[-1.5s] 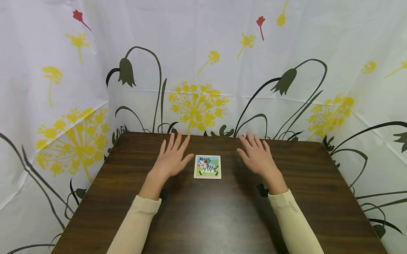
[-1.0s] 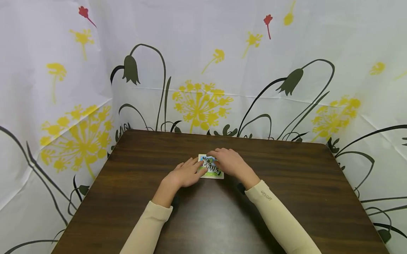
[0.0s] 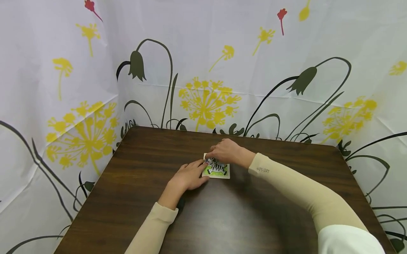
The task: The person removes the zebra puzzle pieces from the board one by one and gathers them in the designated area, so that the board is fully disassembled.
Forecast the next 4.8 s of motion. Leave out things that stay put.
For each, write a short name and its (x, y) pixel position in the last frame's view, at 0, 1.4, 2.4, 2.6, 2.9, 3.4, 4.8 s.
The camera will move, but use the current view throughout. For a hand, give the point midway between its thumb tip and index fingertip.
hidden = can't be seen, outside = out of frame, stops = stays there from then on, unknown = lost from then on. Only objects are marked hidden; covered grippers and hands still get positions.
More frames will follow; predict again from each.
blue corner puzzle piece with zebra head: hidden (210, 158) (212, 154) (219, 150) (229, 151) (236, 156) (235, 157)
right hand: (203, 157) (200, 158) (203, 154) (209, 150) (221, 151) (226, 156) (217, 155)

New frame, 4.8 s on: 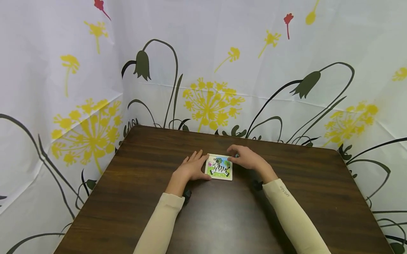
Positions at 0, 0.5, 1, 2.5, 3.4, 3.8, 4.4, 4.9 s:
blue edge puzzle piece with zebra mane: (219, 161) (218, 160) (218, 160) (219, 157) (240, 150) (248, 156) stops
right hand: (220, 155) (207, 162) (207, 161) (209, 158) (229, 149) (237, 156) (240, 158) (239, 158)

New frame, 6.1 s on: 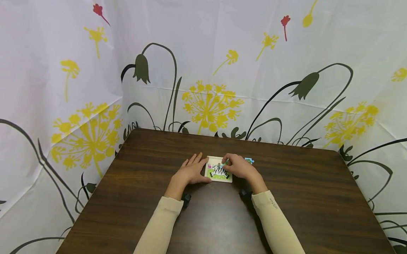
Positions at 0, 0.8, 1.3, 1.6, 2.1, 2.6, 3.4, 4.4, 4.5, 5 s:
corner puzzle piece with sky and tree: (227, 163) (227, 162) (226, 161) (229, 159) (238, 151) (255, 153) (259, 160) hidden hidden (259, 162)
right hand: (214, 165) (215, 164) (214, 164) (218, 160) (228, 151) (244, 154) (248, 160) (243, 157) (238, 156) (206, 166)

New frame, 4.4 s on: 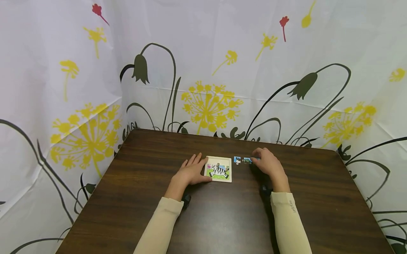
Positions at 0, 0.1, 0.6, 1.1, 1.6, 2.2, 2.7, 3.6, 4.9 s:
puzzle piece with pink zebra nose: (211, 168) (211, 168) (211, 168) (211, 166) (208, 166) (209, 167) (210, 166) (210, 165) (239, 171)
right hand: (243, 156) (237, 156) (205, 166) (201, 168) (200, 167) (200, 167) (202, 168) (201, 167) (229, 171)

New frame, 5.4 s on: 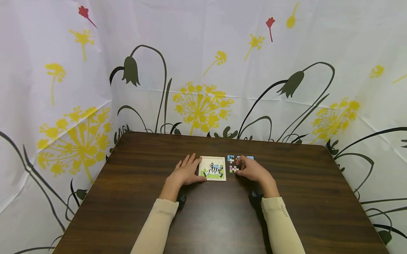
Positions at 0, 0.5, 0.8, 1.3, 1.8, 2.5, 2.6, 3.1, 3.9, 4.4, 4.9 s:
puzzle piece with zebra stripes: (212, 169) (212, 169) (212, 169) (212, 169) (212, 169) (212, 167) (212, 167) (212, 166) (212, 165) (228, 159) (243, 165)
right hand: (228, 168) (226, 168) (226, 167) (227, 167) (211, 167) (202, 168) (202, 168) (202, 168) (201, 166) (217, 160) (233, 167)

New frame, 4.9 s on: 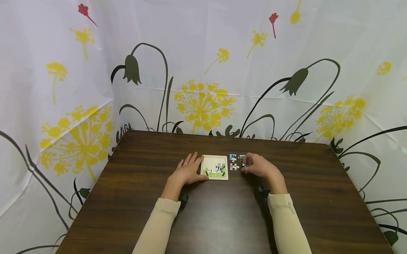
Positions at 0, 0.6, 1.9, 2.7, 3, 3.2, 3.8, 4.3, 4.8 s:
puzzle piece with zebra tail: (222, 167) (222, 167) (222, 167) (220, 167) (219, 166) (220, 166) (226, 160) (246, 159) (253, 166)
right hand: (235, 167) (237, 167) (228, 165) (210, 167) (210, 166) (210, 166) (217, 162) (236, 161) (244, 166)

